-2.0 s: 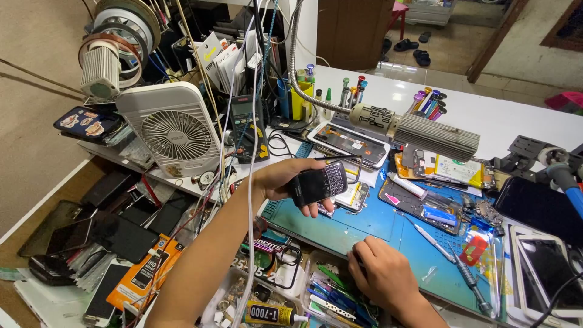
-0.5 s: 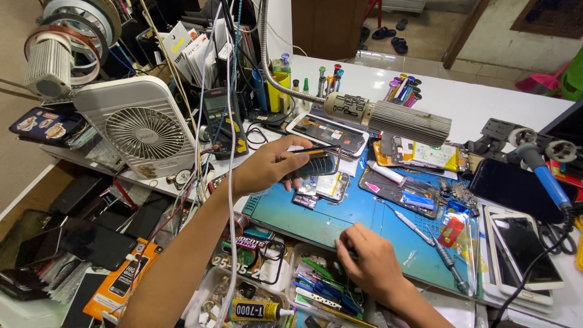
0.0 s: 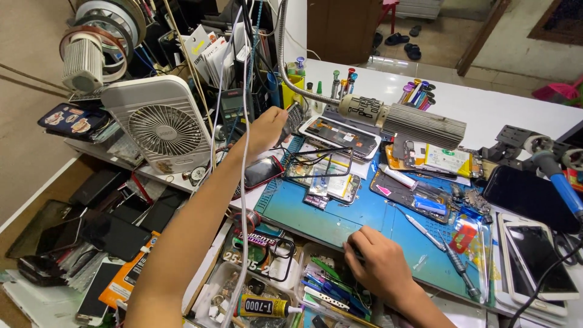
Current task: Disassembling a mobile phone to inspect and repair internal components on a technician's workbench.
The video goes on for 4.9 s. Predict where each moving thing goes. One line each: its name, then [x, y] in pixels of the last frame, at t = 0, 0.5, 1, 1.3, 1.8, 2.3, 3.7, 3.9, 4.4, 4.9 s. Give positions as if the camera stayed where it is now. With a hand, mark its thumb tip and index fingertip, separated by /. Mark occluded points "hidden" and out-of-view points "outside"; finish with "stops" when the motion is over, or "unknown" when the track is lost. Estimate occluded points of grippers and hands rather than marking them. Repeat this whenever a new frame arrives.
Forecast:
bubble wrap sleeve: [123, 150] [123, 150] [123, 150] [123, 150] [123, 150] [123, 150] [97, 152] [64, 166] [263, 267] [372, 248]
black smartphone body: hidden hidden hidden hidden hidden hidden [98, 154] [64, 168] [263, 267] [371, 250]
left hand: [284, 111]/[289, 125] [295, 129]/[292, 115] [321, 171]/[329, 158] [309, 190]/[322, 179] [298, 199]/[295, 196] [122, 168]/[106, 163] [82, 161]/[54, 159] [33, 149]/[1, 153] [277, 227]/[281, 228] [381, 258]/[372, 211]
right hand: [346, 247]/[353, 250] [348, 248]/[355, 250] [355, 236]/[354, 227] [356, 236]/[355, 230] [360, 237]/[360, 227] [359, 236]/[356, 231] [359, 238]/[356, 233] [360, 238]/[357, 234] [361, 236]/[357, 233] [360, 243]/[365, 224]

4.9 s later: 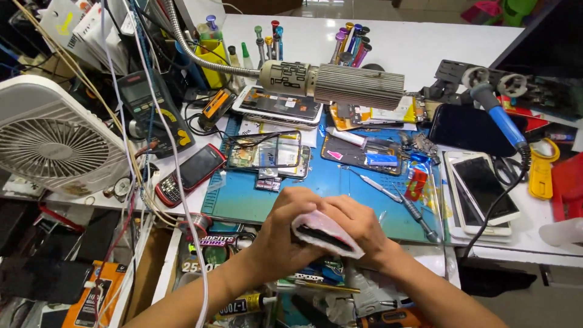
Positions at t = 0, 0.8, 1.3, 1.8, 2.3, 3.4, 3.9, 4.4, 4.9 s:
bubble wrap sleeve: [326, 234] [323, 239] [324, 240] [297, 199] [300, 207] [305, 205] [297, 206] [313, 216] [311, 216]
black smartphone body: [325, 238] [320, 243] [323, 243] [300, 202] [302, 207] [306, 205] [298, 207] [313, 217] [311, 216]
left hand: [335, 250]/[313, 207] [348, 254]/[314, 213] [343, 239]/[317, 203] [306, 205]/[297, 180] [295, 224]/[314, 180] [288, 231]/[295, 179] [287, 244]/[301, 200] [301, 246]/[326, 216] [307, 242]/[303, 187]
right hand: [316, 227]/[317, 205] [314, 214]/[312, 197] [318, 220]/[317, 196] [345, 232]/[333, 223] [331, 214]/[327, 210] [337, 209]/[340, 213] [343, 226]/[329, 210] [341, 223]/[340, 215] [352, 216]/[341, 219]

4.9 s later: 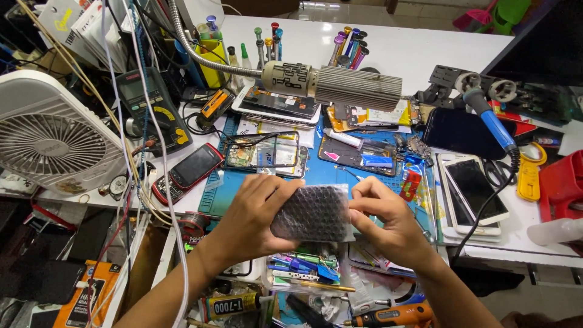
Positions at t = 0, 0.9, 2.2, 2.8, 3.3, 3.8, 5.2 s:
bubble wrap sleeve: [310, 213] [302, 215] [305, 197] [254, 150] [251, 202] [292, 293] [292, 293]
black smartphone body: [310, 213] [302, 217] [309, 201] [349, 174] [339, 177] [339, 172] [296, 204]
left hand: [306, 239]/[302, 184] [289, 231]/[309, 192] [257, 173]/[235, 201] [201, 138]/[193, 172] [225, 211]/[200, 228] [305, 236]/[287, 234] [297, 207]/[302, 188]
right hand: [350, 213]/[339, 216] [321, 228]/[315, 221] [342, 211]/[329, 201] [386, 188]/[384, 194] [378, 184]/[373, 194] [376, 186]/[366, 191] [338, 211]/[324, 195]

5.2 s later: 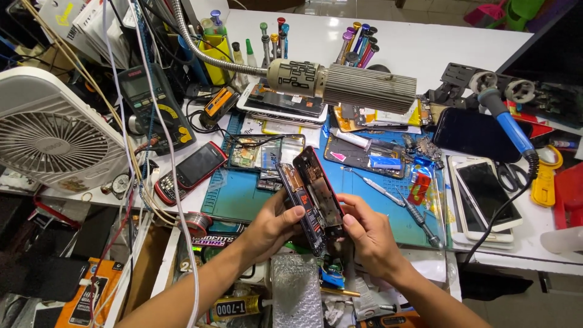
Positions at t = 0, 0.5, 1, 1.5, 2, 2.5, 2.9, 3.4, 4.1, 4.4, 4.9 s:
black smartphone body: [302, 208] [301, 206] [293, 200] [277, 191] [256, 179] [252, 176] [244, 174] [261, 180] [266, 184] [264, 182] [254, 175]
red phone back frame: [320, 191] [322, 191] [319, 187] [305, 178] [284, 162] [278, 160] [268, 154] [288, 174] [300, 186] [299, 191] [310, 187]
black battery with red lettering: [307, 213] [307, 212] [300, 208] [284, 199] [265, 187] [261, 184] [253, 183] hidden hidden hidden [261, 180]
left hand: [303, 211]/[308, 190] [299, 204]/[308, 185] [293, 198]/[309, 185] [278, 192]/[292, 178] [256, 178]/[271, 164] [252, 175]/[266, 162] [240, 164]/[263, 149] [267, 177]/[280, 170] [262, 166]/[285, 179] [260, 167]/[276, 180] [242, 159]/[275, 162]
right hand: [345, 216]/[331, 199] [351, 213]/[333, 197] [354, 209]/[335, 197] [357, 261]/[332, 258] [336, 267]/[339, 263] [359, 267]/[364, 275] [299, 216]/[296, 215] [330, 176]/[312, 168] [323, 199]/[310, 186] [321, 206]/[310, 192] [331, 203]/[319, 188]

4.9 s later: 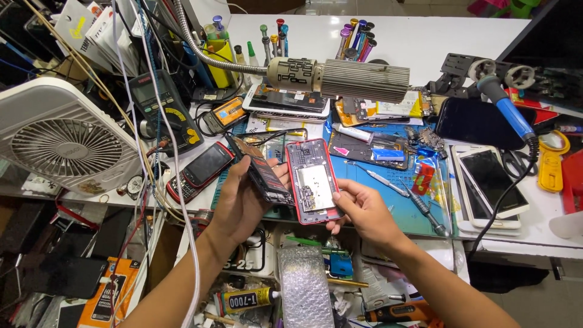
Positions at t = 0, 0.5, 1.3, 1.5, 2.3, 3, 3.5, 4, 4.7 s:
black smartphone body: [259, 170] [260, 168] [270, 173] [271, 173] [268, 172] [215, 148] [215, 149] [219, 150] [222, 148]
red phone back frame: [312, 180] [328, 172] [325, 169] [325, 168] [325, 170] [324, 145] [284, 105] stops
black battery with red lettering: [265, 175] [262, 174] [271, 185] [272, 186] [268, 184] [219, 158] [218, 159] [223, 160] [227, 158]
left hand: [247, 155]/[278, 158] [238, 152]/[276, 149] [273, 189]/[286, 166] [274, 192]/[285, 168] [273, 189]/[283, 167] [223, 158]/[229, 135] [223, 160]/[228, 136] [227, 161]/[234, 137] [193, 143]/[231, 130]
right hand: [333, 195]/[322, 181] [349, 186]/[336, 173] [350, 183]/[336, 172] [349, 181]/[335, 169] [350, 185]/[337, 172] [353, 146]/[341, 137] [309, 90]/[313, 96] [308, 87]/[312, 93] [286, 214]/[283, 199]

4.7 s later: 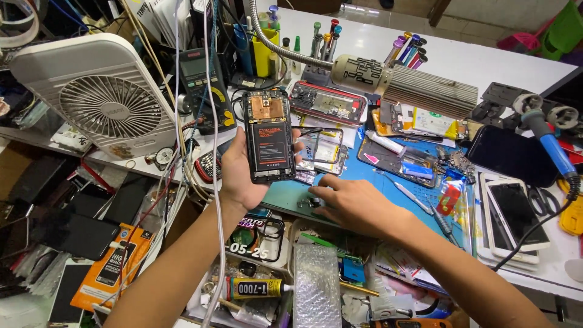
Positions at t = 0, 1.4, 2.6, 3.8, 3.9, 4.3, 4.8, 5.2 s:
black smartphone body: [270, 135] [305, 156] [326, 176] [373, 253] [373, 253] [351, 217] [342, 198] [344, 201]
black battery with red lettering: [271, 146] [308, 169] [339, 207] [282, 195] stops
left hand: [243, 124]/[281, 118] [280, 146]/[319, 147] [308, 165]/[345, 170] [353, 230]/[400, 261] [354, 229]/[400, 265] [329, 197]/[377, 217] [319, 182]/[355, 191] [322, 188]/[356, 195]
right hand: [318, 211]/[316, 196] [322, 195]/[322, 150] [349, 207]/[364, 201] [298, 195]/[301, 192] [314, 193]/[317, 194] [381, 181]/[373, 187] [363, 199]/[372, 179] [366, 208]/[371, 183]

